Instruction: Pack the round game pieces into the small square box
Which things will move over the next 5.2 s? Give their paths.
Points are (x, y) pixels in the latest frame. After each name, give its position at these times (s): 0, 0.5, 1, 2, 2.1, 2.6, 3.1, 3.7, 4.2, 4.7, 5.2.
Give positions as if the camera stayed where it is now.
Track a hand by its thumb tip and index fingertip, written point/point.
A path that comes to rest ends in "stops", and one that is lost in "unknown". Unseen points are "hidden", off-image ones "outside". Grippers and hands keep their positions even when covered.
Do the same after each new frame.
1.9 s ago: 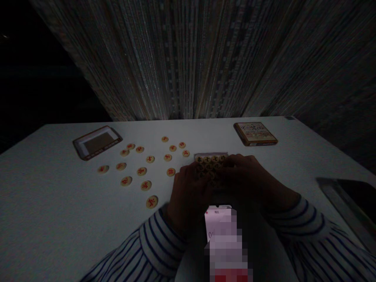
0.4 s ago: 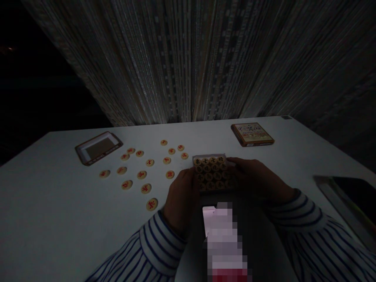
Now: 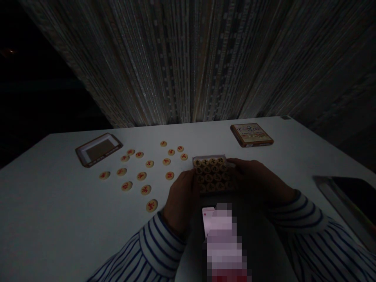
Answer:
round wooden game piece with red character: (152, 206) (152, 206) (152, 206) (152, 206) (152, 206) (152, 206) (152, 206) (152, 206) (151, 207) (148, 211) (163, 198)
left hand: (195, 179)/(201, 171) (195, 179)/(200, 171) (187, 176)/(189, 175) (187, 232)/(193, 220) (187, 241)/(193, 228) (184, 251)/(190, 237) (153, 236)/(153, 219) (151, 218)/(145, 203) (149, 214)/(148, 201) (148, 219)/(143, 204) (162, 208)/(156, 190)
right hand: (231, 169)/(222, 162) (232, 168)/(225, 161) (235, 156)/(230, 158) (238, 162)/(235, 160) (240, 165)/(237, 163) (245, 179)/(242, 178) (214, 192)/(214, 191) (187, 210)/(179, 208) (193, 201)/(187, 199) (199, 195)/(194, 193) (217, 184)/(212, 183)

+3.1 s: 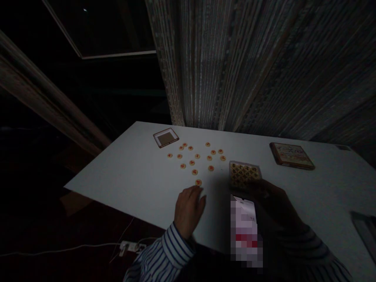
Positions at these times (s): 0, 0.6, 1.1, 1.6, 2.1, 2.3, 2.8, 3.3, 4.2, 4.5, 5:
round wooden game piece with red character: (199, 183) (199, 183) (199, 183) (200, 184) (212, 178) (219, 176) (242, 166) (238, 183) hidden hidden hidden
left hand: (203, 197)/(204, 188) (200, 188)/(197, 178) (199, 186)/(199, 179) (201, 187)/(199, 178) (213, 183)/(212, 172) (220, 180)/(219, 169) (242, 171)/(242, 159) (247, 182)/(247, 173) (250, 185)/(251, 178) (251, 182)/(252, 179) (250, 181)/(252, 179)
right hand: (249, 185)/(247, 186) (226, 190)/(220, 188) (232, 187)/(226, 185) (235, 185)/(231, 183) (252, 181)/(247, 180) (260, 182)/(256, 179) (268, 178)/(263, 177) (261, 180)/(259, 179) (260, 182)/(255, 179) (261, 183)/(255, 180) (255, 187)/(253, 180)

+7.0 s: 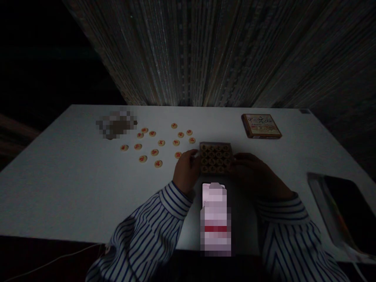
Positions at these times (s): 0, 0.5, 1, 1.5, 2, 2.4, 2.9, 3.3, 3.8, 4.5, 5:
right hand: (232, 171)/(229, 165) (233, 171)/(230, 165) (233, 172)/(230, 164) (233, 170)/(229, 164) (233, 170)/(228, 165) (233, 171)/(228, 165) (233, 171)/(228, 165) (233, 170)/(228, 165) (240, 163)/(233, 157) (235, 163)/(228, 156) (235, 163)/(228, 156)

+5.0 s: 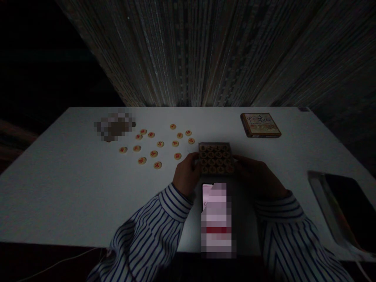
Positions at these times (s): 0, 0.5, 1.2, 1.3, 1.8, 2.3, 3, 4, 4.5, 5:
round wooden game piece with red character: (157, 165) (157, 165) (157, 165) (157, 165) (157, 165) (157, 165) (158, 166) (158, 167) (161, 170) (176, 167)
left hand: (199, 163)/(200, 154) (199, 161)/(199, 156) (199, 160)/(199, 159) (198, 159)/(198, 159) (176, 170)/(177, 170) (145, 169)/(146, 162) (159, 171)/(156, 162) (157, 170)/(156, 163) (162, 174)/(157, 168) (176, 171)/(173, 164)
right hand: (235, 163)/(228, 156) (239, 161)/(234, 157) (240, 158)/(239, 160) (241, 157)/(239, 159) (242, 154)/(239, 152) (215, 159)/(211, 156) (176, 168)/(176, 167) (183, 166)/(182, 164) (206, 163)/(201, 161) (231, 154)/(227, 150)

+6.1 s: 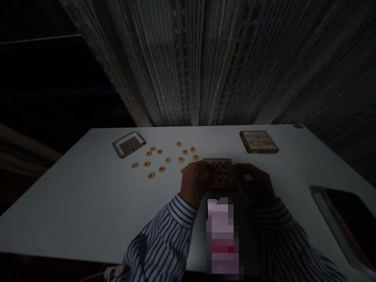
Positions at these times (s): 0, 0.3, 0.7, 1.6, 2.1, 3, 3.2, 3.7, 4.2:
left hand: (212, 173)/(211, 166) (215, 179)/(214, 171) (219, 182)/(216, 173) (218, 181)/(218, 174) (213, 177)/(215, 173) (215, 180)/(216, 177) stops
right hand: (236, 170)/(232, 168) (231, 173)/(229, 171) (225, 177)/(223, 175) (224, 178)/(221, 175) (225, 180)/(219, 175) stops

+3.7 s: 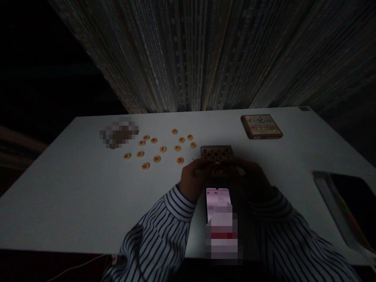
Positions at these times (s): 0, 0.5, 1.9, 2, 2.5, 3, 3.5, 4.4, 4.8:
left hand: (213, 165)/(214, 163) (214, 167)/(216, 165) (213, 166)/(215, 164) (214, 166)/(215, 164) (209, 163)/(210, 161) (199, 158)/(202, 158) stops

